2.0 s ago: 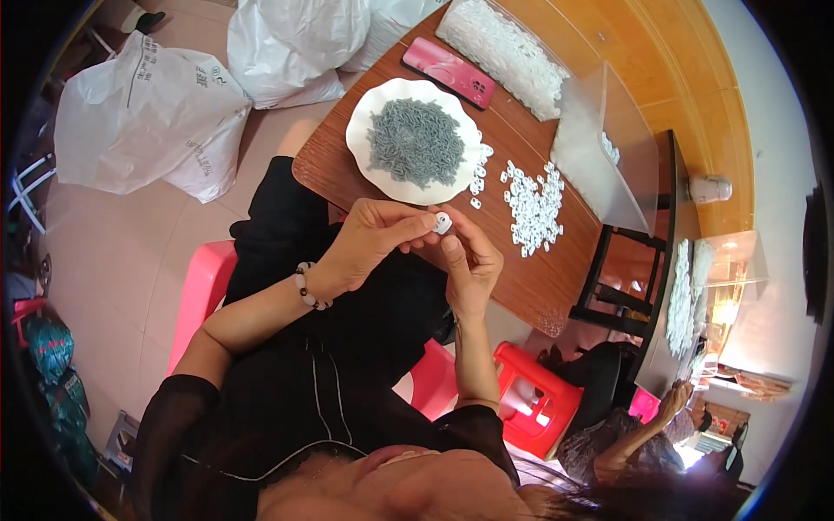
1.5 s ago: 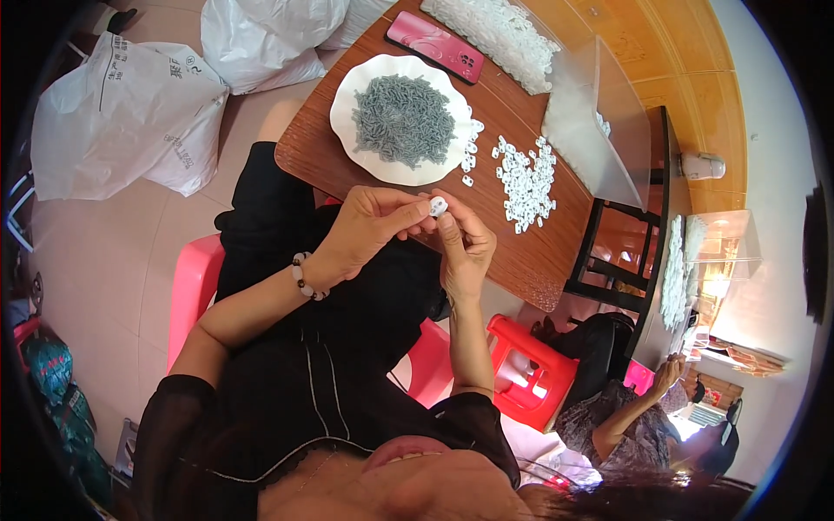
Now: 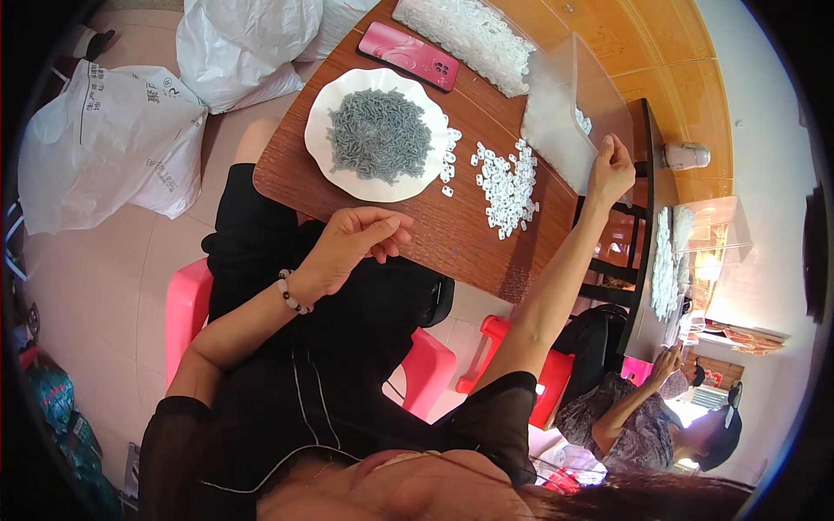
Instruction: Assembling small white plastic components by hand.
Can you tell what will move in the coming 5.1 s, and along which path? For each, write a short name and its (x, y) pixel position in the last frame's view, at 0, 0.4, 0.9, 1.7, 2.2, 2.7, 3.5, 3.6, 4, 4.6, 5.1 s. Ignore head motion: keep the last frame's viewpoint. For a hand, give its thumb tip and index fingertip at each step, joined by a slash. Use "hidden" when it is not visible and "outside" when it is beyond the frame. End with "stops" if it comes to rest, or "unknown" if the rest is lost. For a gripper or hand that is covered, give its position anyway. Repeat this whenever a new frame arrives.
white plastic cord lock shell: hidden hidden hidden (458, 165) (441, 215) (418, 237) (409, 243) (409, 246) (404, 242) (400, 237) (406, 245)
white plastic two-hole insert: (447, 191) (447, 191) (447, 191) (447, 191) (447, 191) (447, 191) (461, 205) (461, 214) (448, 216) (426, 220) (446, 184)
left hand: (398, 221)/(411, 224) (399, 224)/(412, 229) (398, 224)/(411, 230) (399, 224)/(412, 230) (404, 220)/(418, 230) (414, 237)/(418, 236) (409, 230)/(411, 242) (411, 232)/(411, 245) (408, 228)/(414, 240) (407, 222)/(410, 237) (407, 232)/(416, 240)
right hand: (610, 140)/(614, 139) (478, 165)/(479, 159) (473, 150)/(474, 140) (468, 170)/(469, 165) (453, 218)/(447, 213) (456, 211)/(457, 203) (470, 201)/(463, 205) (467, 206)/(459, 213) (448, 200)/(444, 205) (424, 224)/(427, 214) (437, 190)/(434, 180)

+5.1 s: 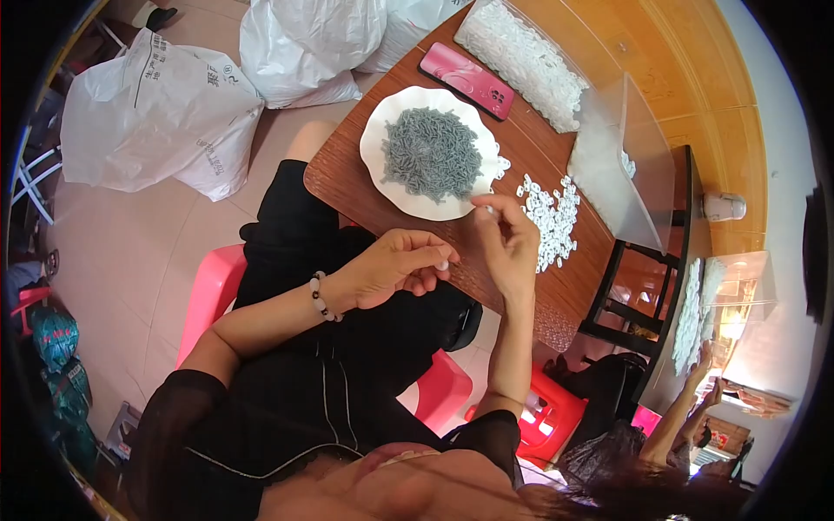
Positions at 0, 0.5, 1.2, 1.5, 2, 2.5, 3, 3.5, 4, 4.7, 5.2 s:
white plastic cord lock shell: (443, 264) (437, 268) (431, 239) (436, 253) (434, 249) (444, 257) stops
white plastic two-hole insert: (489, 210) (458, 197) (476, 217) (467, 246) (464, 247) (462, 251) stops
small grey metal spring: hidden hidden (458, 216) (447, 244) (442, 244) (456, 250) stops
left hand: (445, 251)/(453, 261) (441, 253)/(446, 266) (434, 226)/(438, 238) (443, 239)/(445, 249) (441, 237)/(443, 247) (449, 246)/(450, 251) (449, 250)/(449, 255) stops
right hand: (480, 214)/(477, 205) (454, 200)/(456, 194) (468, 223)/(472, 216) (458, 250)/(463, 245) (459, 253)/(459, 239) (464, 255)/(466, 250) stops

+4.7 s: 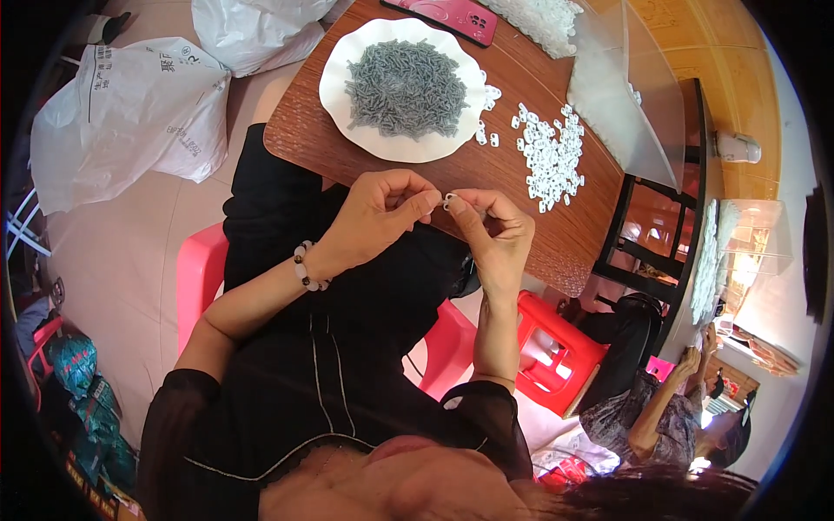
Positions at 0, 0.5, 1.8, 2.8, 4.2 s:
white plastic cord lock shell: (430, 211) (429, 211) hidden (432, 193) (445, 208)
white plastic two-hole insert: (450, 201) (450, 201) (441, 206) (464, 202) (467, 202)
left hand: (437, 199)/(440, 202) (436, 201)/(438, 206) (432, 204)/(432, 207) (424, 190)/(438, 184) (439, 214)/(450, 204)
right hand: (456, 203)/(456, 198) (456, 203)/(456, 197) (448, 207)/(448, 204) (469, 203)/(469, 199) (478, 200)/(467, 198)

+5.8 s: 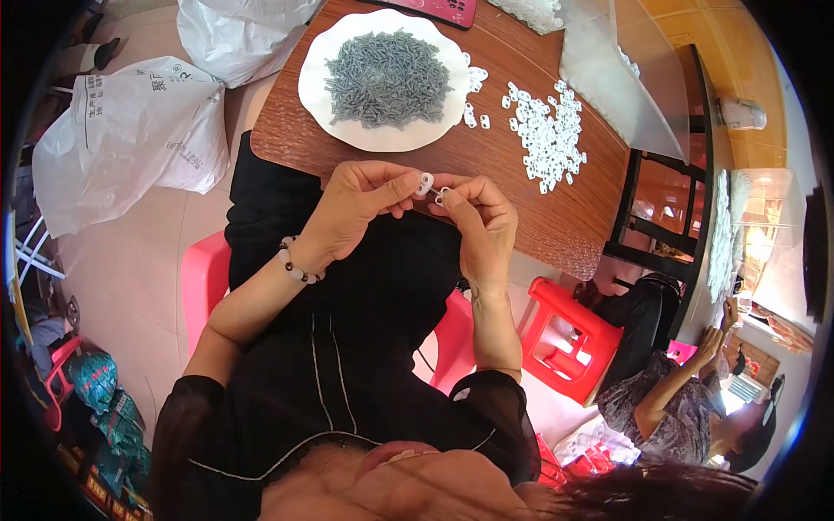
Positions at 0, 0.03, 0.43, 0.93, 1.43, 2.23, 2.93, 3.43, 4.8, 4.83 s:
white plastic cord lock shell: (425, 182) (425, 183) (427, 185) (430, 192) (435, 199) (442, 206) (441, 214) (440, 222) (443, 215) (443, 214)
white plastic two-hole insert: (443, 195) (443, 196) (440, 195) (436, 199) (442, 208) (448, 214) (446, 223) (443, 229) (446, 221) (446, 221)
left hand: (412, 177)/(423, 183) (412, 177)/(423, 183) (415, 183)/(425, 183) (420, 186)/(430, 188) (426, 193)/(431, 205) (434, 204)/(440, 213) (433, 213)/(438, 222) (433, 219)/(436, 228) (438, 213)/(440, 223) (438, 214)/(441, 223)
right hand: (454, 195)/(449, 200) (454, 195)/(449, 200) (449, 196)/(446, 199) (443, 200)/(439, 182) (444, 213)/(430, 179) (445, 224)/(430, 186) (448, 240)/(429, 195) (435, 248)/(425, 203) (443, 232)/(417, 192) (445, 234)/(417, 193)

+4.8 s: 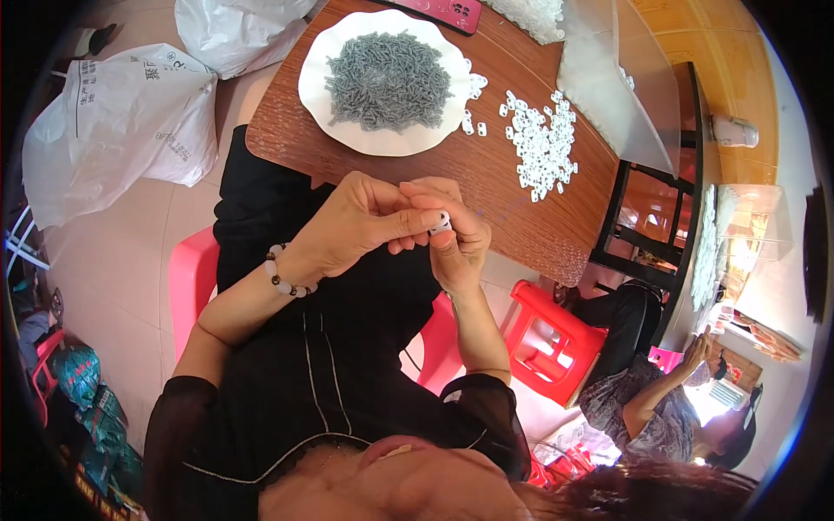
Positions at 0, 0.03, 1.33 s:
white plastic cord lock shell: (439, 221) (439, 221) (443, 200)
white plastic two-hole insert: (442, 228) (442, 228) (445, 204)
left hand: (435, 220)/(436, 229) (435, 221)/(436, 230) (429, 194)/(437, 208)
right hand: (440, 239)/(414, 197) (442, 241)/(413, 198) (456, 213)/(424, 173)

